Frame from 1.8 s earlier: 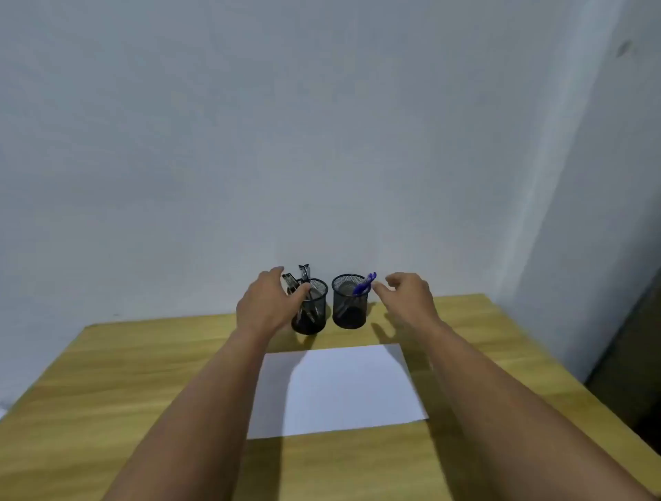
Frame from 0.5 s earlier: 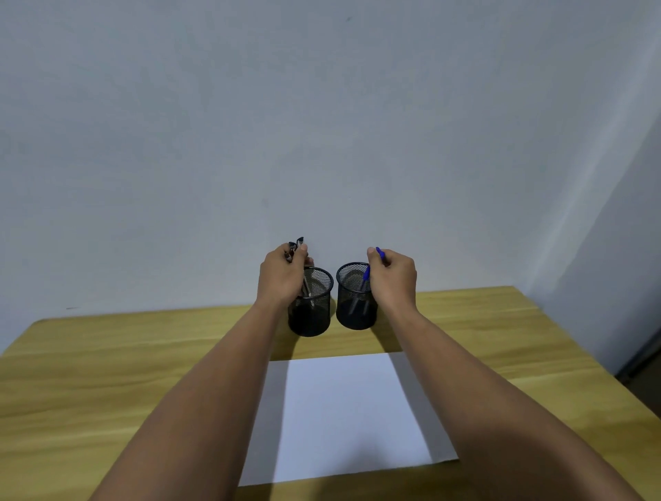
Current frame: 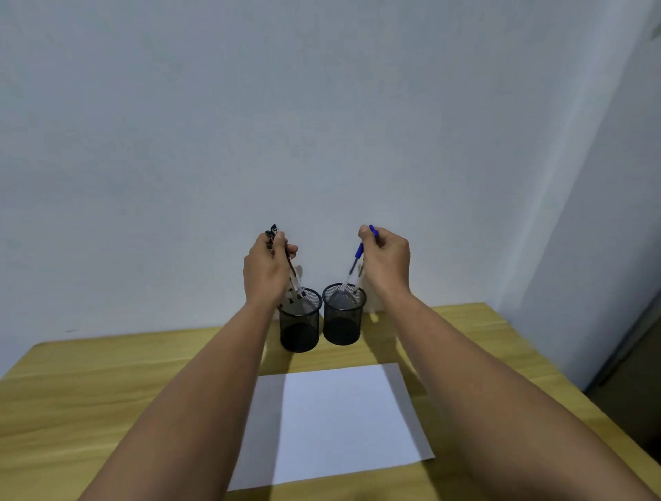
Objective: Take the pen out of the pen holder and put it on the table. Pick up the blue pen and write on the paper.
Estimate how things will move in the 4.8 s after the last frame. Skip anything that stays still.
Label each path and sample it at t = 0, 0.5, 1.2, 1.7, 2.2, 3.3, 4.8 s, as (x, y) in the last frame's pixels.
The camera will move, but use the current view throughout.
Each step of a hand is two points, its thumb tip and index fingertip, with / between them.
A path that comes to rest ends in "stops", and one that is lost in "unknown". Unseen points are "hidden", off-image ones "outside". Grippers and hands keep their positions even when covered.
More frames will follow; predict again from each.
bunch of black pens: (286, 262) (176, 269) (116, 427) (120, 427) stops
blue pen: hidden (284, 268) (196, 414) (183, 399) (196, 394) (339, 322) (354, 393)
blue pen: hidden (265, 277) (170, 419) (164, 404) stops
blue pen cap: hidden hidden hidden (175, 372) (183, 371) (309, 358) hidden
left hand: (279, 232)/(288, 246) (180, 192)/(195, 217) (147, 369)/(126, 391) (129, 381)/(122, 368) (124, 381)/(124, 366) (304, 359)/(291, 388) (271, 433)/(260, 397)
right hand: (365, 229)/(370, 254) (281, 205)/(279, 230) (173, 366)/(188, 378) (184, 383)/(194, 374) (194, 384)/(200, 372) (333, 315)/(325, 336) (343, 404)/(346, 384)

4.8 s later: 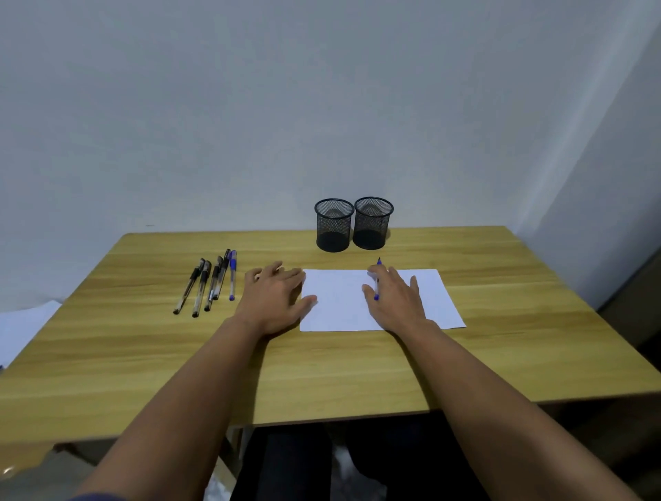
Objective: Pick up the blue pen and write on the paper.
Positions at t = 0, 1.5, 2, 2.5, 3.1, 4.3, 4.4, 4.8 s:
blue pen: (378, 280) (343, 257) (338, 257) stops
right hand: (368, 286)/(371, 274) (321, 255)/(331, 270) (313, 257)/(321, 272) (312, 260)/(321, 273) (318, 259)/(323, 272) (325, 261)/(330, 271) stops

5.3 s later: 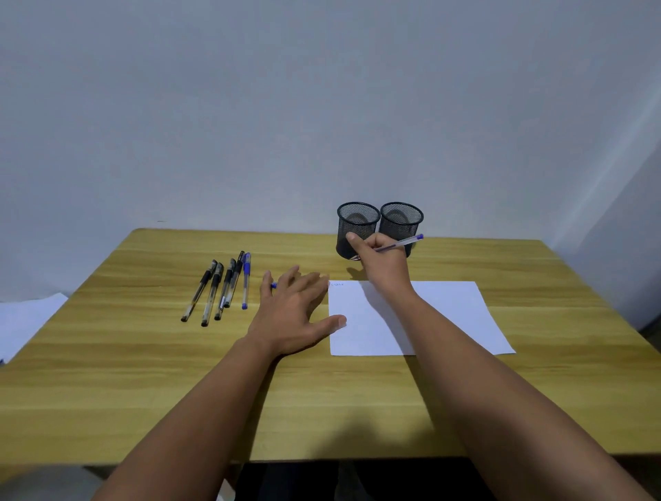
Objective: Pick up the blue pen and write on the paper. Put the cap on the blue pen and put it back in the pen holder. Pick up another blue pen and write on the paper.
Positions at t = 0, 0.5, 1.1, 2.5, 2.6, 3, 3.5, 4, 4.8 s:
blue pen: (388, 247) (388, 257) (373, 264) (416, 269) (419, 267) (444, 181) (408, 212) stops
blue pen: (246, 280) (246, 280) (246, 280) (246, 280) (246, 280) (246, 280) (246, 280) (251, 275) (258, 269)
blue pen cap: (275, 285) (286, 283) (323, 267) (381, 251) (384, 248) (444, 146) (414, 190) (414, 197) (414, 197)
left hand: (342, 314)/(327, 276) (276, 280)/(274, 279) (312, 267)/(316, 264) (370, 245)/(373, 239) (375, 242)/(379, 235) (403, 212)/(390, 190) (413, 232)/(390, 215) (326, 211)/(313, 201) (244, 265)/(249, 252)
right hand: (350, 237)/(365, 256) (372, 248)/(372, 257) (364, 259)/(364, 262) (405, 272)/(405, 275) (407, 268)/(407, 271) (437, 181)/(439, 181) (407, 205)/(413, 210) (373, 200)/(368, 203) (259, 274)/(276, 275)

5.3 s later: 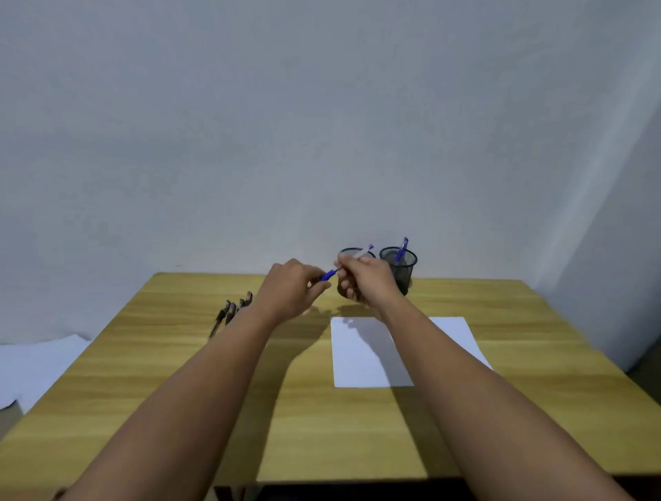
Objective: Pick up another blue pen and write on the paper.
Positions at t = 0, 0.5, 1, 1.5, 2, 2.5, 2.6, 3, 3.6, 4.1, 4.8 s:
blue pen: (344, 264) (377, 272) (363, 286) (427, 276) (412, 306) (380, 306) stops
blue pen cap: (319, 281) (356, 285) (350, 301) (325, 304) (303, 307) (313, 303) stops
left hand: (328, 280)/(324, 284) (355, 281)/(342, 309) (348, 293)/(342, 322) (325, 311)/(320, 337) (312, 314)/(295, 305) (334, 346)/(328, 319) stops
right hand: (340, 258)/(336, 267) (374, 263)/(368, 275) (364, 278)/(357, 287) (426, 275)/(421, 275) (401, 294)/(396, 306) (355, 295)/(364, 317) (354, 300)/(361, 319) (355, 308)/(363, 323) (355, 309)/(361, 324) (361, 308)/(366, 322) (359, 309)/(367, 324)

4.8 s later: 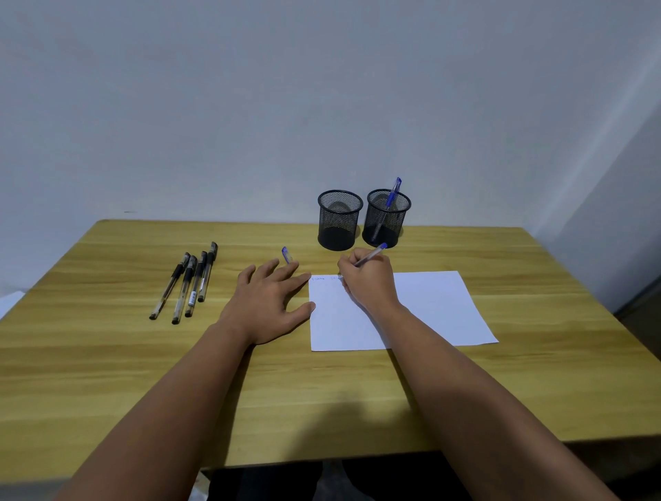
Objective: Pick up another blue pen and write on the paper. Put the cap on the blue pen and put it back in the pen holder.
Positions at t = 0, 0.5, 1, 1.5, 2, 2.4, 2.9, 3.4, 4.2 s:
blue pen: (365, 259) (365, 259) (367, 256) (373, 251) (361, 241) (360, 246) (358, 236) (377, 226) (412, 194)
blue pen cap: (286, 254) (286, 254) (286, 254) (286, 254) (286, 256) (289, 263) (308, 239) (342, 219) (402, 158)
left hand: (311, 303)/(309, 272) (312, 302)/(309, 272) (311, 303)/(309, 272) (312, 305)/(309, 270) (284, 261)/(294, 254) (286, 263)/(289, 259) (297, 243)/(305, 235) (332, 217)/(335, 210) (372, 198)/(357, 177)
right hand: (342, 261)/(351, 278) (347, 262)/(353, 278) (349, 259)/(359, 273) (346, 243)/(353, 260) (351, 230)/(342, 237) (357, 242)/(353, 245) (360, 230)/(363, 237) (383, 226)/(380, 227) (410, 192)/(410, 197)

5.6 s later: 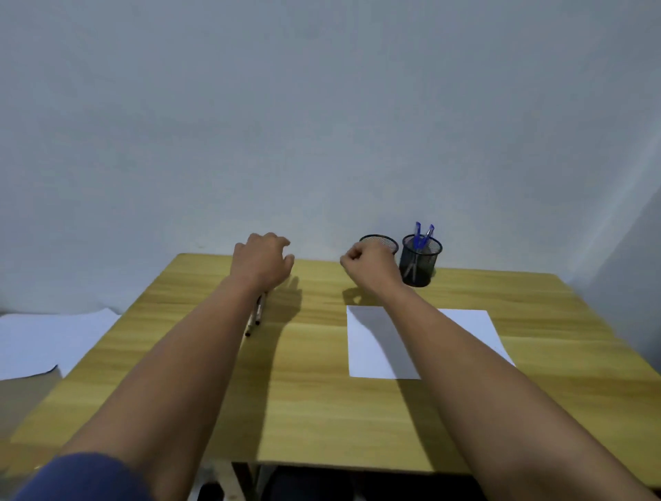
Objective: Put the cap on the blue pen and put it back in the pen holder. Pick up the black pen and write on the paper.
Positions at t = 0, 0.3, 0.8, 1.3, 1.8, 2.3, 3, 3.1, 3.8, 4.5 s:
black pen: (267, 295) (267, 295) (282, 288) (342, 276) (401, 266) (466, 256) (423, 290) (418, 296) (409, 300) (414, 298)
left hand: (291, 254)/(286, 241) (254, 286)/(261, 275) (251, 285)/(260, 270) (312, 274)/(316, 269) (386, 277)/(374, 296) (351, 303)/(335, 327) (354, 326)/(350, 308) (356, 332)/(349, 308) stops
right hand: (346, 260)/(346, 269) (273, 300)/(280, 306) (283, 295)/(296, 296) (355, 273)/(358, 278) (397, 252)/(390, 263) (460, 250)/(456, 258) (400, 279)/(398, 294) (394, 284)/(393, 301) (379, 297)/(390, 312) (390, 295)/(397, 312)

